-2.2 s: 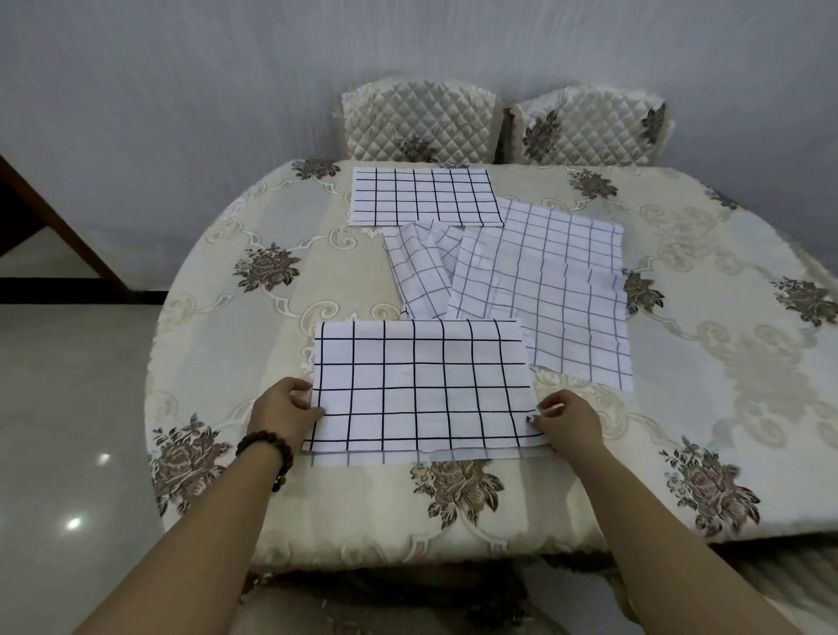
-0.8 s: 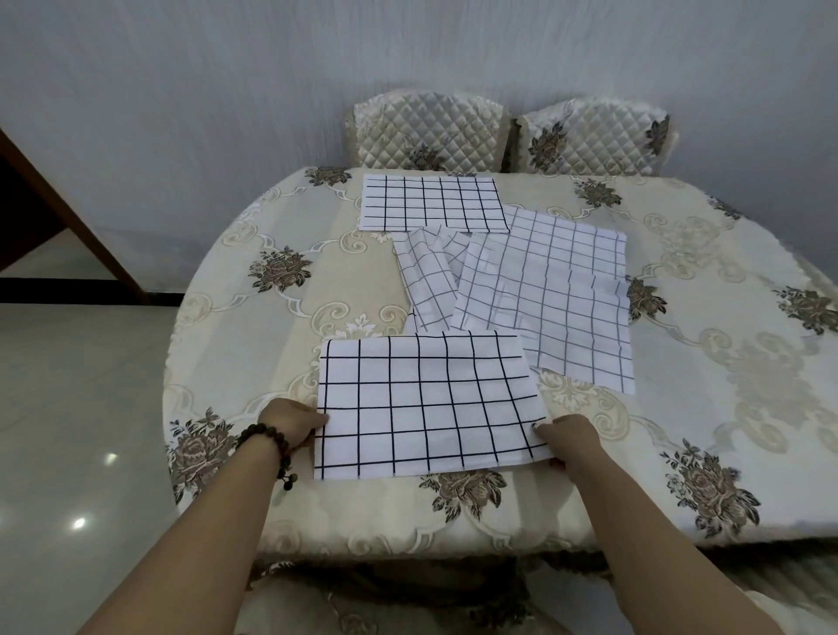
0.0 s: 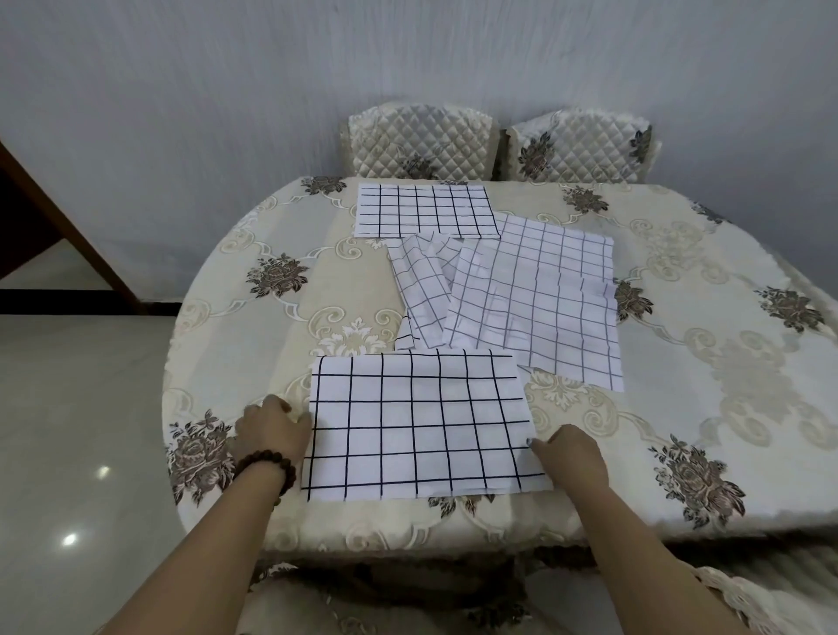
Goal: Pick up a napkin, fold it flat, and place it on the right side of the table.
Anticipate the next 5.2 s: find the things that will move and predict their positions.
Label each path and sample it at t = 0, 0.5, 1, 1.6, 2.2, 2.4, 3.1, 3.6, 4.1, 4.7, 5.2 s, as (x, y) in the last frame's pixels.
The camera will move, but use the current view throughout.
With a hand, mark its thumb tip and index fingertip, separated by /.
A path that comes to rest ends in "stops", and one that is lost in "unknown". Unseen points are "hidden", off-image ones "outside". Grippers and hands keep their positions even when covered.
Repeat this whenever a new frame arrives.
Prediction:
left hand: (305, 415)/(290, 417) (416, 388)/(423, 377) (421, 385)/(412, 352) (361, 379)/(335, 347) (409, 378)/(402, 346) (402, 381)/(384, 346) (335, 368)/(302, 341) (313, 419)/(296, 405) (308, 436)/(312, 443) (299, 431)/(304, 444) (364, 393)/(377, 399)
right hand: (535, 442)/(551, 456) (436, 370)/(433, 359) (427, 382)/(428, 361) (467, 377)/(484, 345) (416, 380)/(422, 350) (422, 378)/(432, 344) (506, 370)/(529, 346) (540, 417)/(543, 433) (530, 434)/(530, 449) (541, 440)/(539, 458) (564, 430)/(558, 421)

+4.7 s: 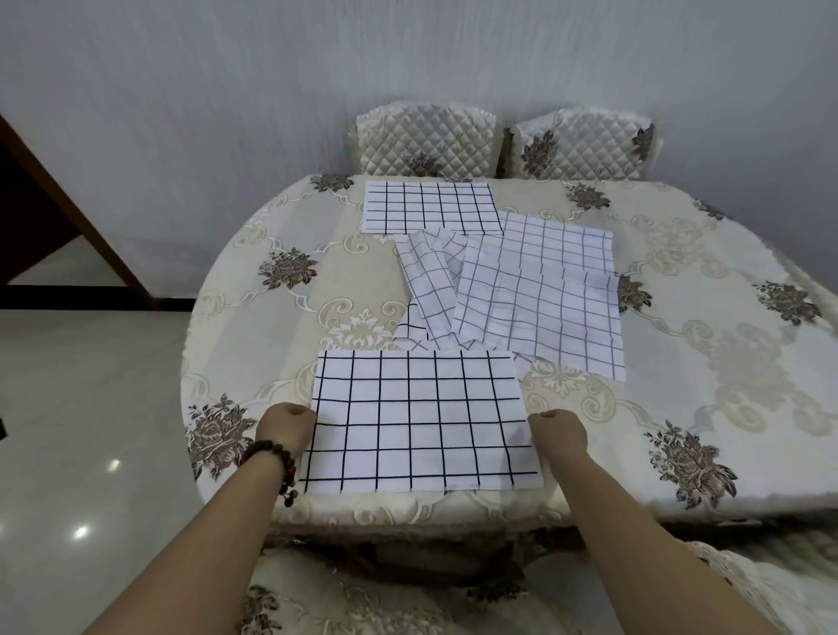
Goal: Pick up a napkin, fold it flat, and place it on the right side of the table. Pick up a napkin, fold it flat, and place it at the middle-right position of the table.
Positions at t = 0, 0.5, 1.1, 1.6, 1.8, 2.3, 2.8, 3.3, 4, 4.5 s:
left hand: (311, 412)/(315, 423) (372, 373)/(384, 379) (754, 461)/(776, 477) outside outside outside outside outside (626, 328)/(621, 329) (611, 348)/(596, 345)
right hand: (539, 422)/(537, 438) (559, 408)/(554, 402) outside unknown

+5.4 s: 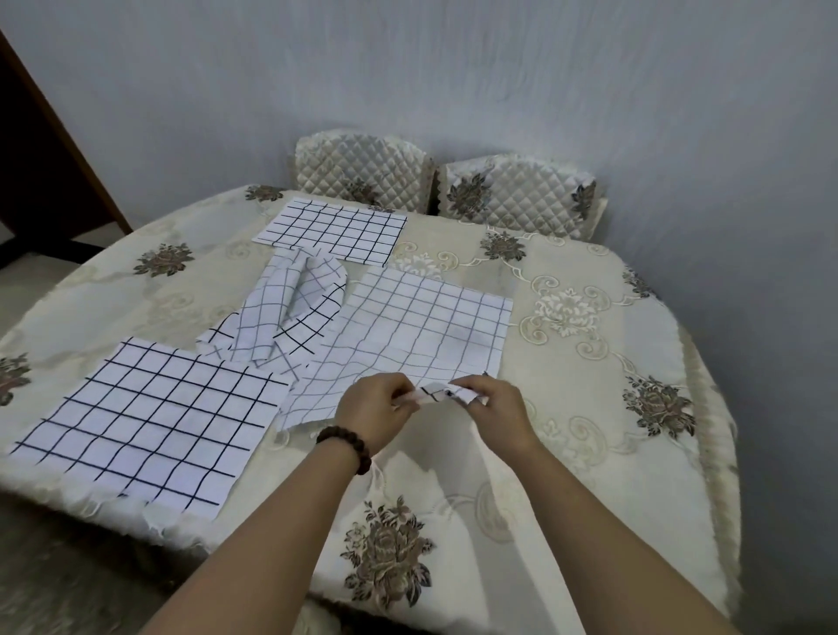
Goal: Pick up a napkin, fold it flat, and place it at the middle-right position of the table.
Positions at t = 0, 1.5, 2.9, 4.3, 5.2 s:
white grid-pattern napkin: (409, 344) (494, 483) (470, 462) stops
left hand: (411, 399)/(410, 400) (365, 454)/(363, 463) (391, 395)/(381, 400) (463, 485)/(459, 458) (445, 484)/(435, 441)
right hand: (459, 394)/(449, 386) (638, 505)/(627, 495) (568, 425)/(569, 433) (469, 487)/(474, 460) (489, 496)/(511, 466)

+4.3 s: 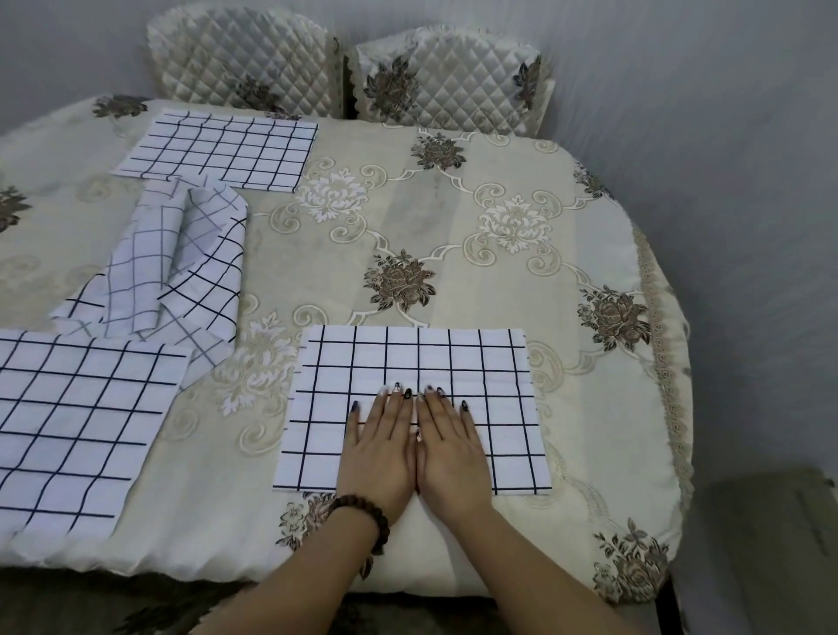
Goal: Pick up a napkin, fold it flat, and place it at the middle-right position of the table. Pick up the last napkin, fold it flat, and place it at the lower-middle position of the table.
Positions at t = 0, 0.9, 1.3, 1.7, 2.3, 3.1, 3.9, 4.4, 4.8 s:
white grid-pattern napkin: (415, 405) (415, 405) (415, 405) (415, 405) (416, 404) (417, 431) (422, 411) stops
left hand: (410, 438)/(405, 407) (386, 446)/(372, 398) (386, 465)/(375, 425) (341, 464)/(315, 415) (260, 456)/(273, 434) (267, 482)/(281, 462) (345, 420)/(359, 418) (626, 490)/(636, 501) outside
right hand: (418, 439)/(422, 407) (439, 447)/(462, 409) (435, 463)/(461, 426) (483, 473)/(513, 424) (571, 446)/(551, 445) (585, 484)/(555, 504) (625, 471)/(595, 469) outside outside

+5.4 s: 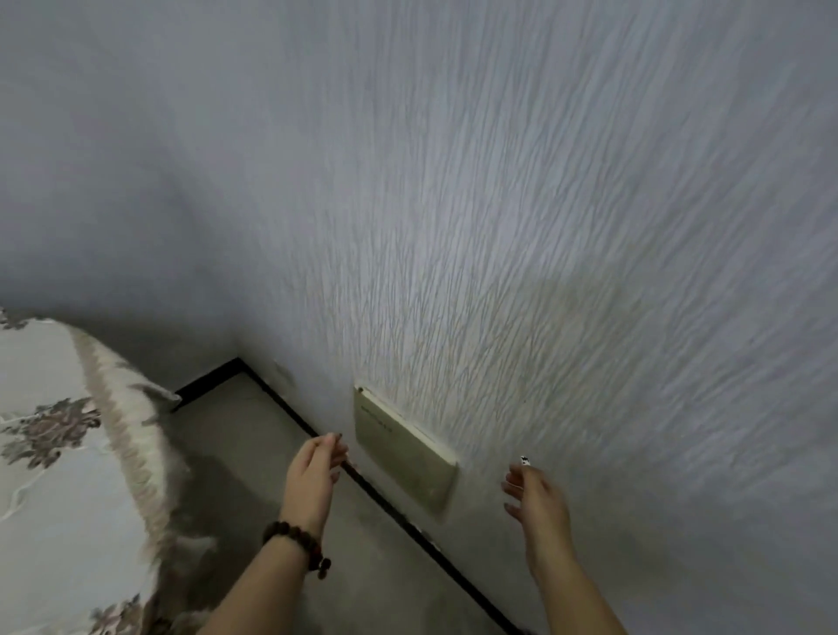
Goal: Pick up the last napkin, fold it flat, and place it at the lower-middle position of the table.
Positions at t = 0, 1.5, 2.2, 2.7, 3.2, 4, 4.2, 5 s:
left hand: (328, 438)/(345, 440) outside outside outside outside outside outside outside
right hand: (520, 467)/(505, 471) (147, 243)/(136, 252) outside outside outside outside outside outside

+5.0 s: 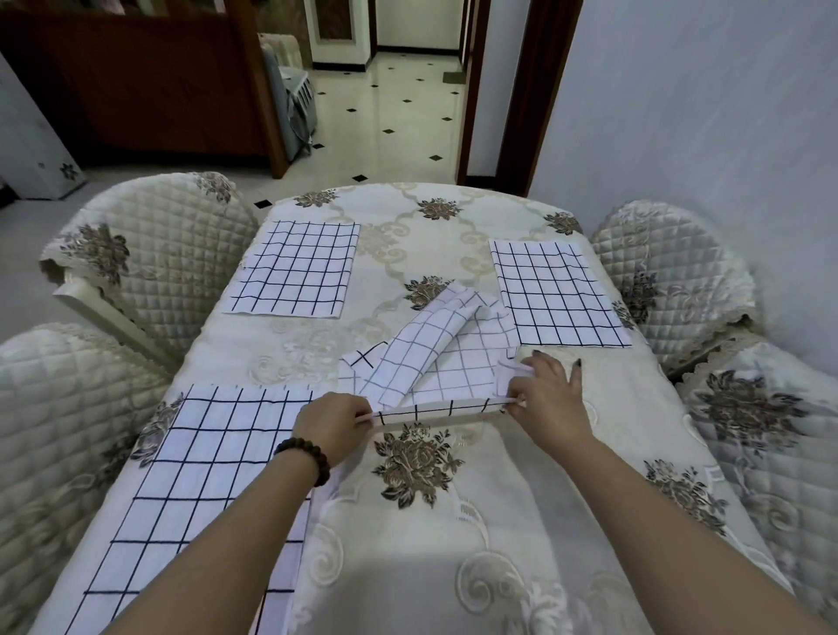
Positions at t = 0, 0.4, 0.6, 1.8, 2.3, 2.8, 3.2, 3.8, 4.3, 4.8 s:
white grid-pattern napkin: (439, 360) (437, 362) (440, 342) (515, 339) (473, 531) outside (471, 601) (473, 545) (473, 539) (471, 537)
left hand: (368, 412)/(365, 425) (337, 377)/(338, 374) (334, 309)/(335, 314) (318, 307)/(325, 322) (314, 532)/(327, 538) (332, 630)/outside (363, 535)/(338, 563) (382, 458)/(356, 474) (381, 454)/(359, 468) (439, 515)/(448, 479)
right hand: (505, 404)/(510, 400) (539, 398)/(538, 390) (555, 339)/(557, 336) (755, 343)/(761, 358) (659, 594)/(661, 615) outside (614, 593)/(609, 607) (590, 496)/(590, 505) (587, 485)/(595, 502) (471, 525)/(473, 494)

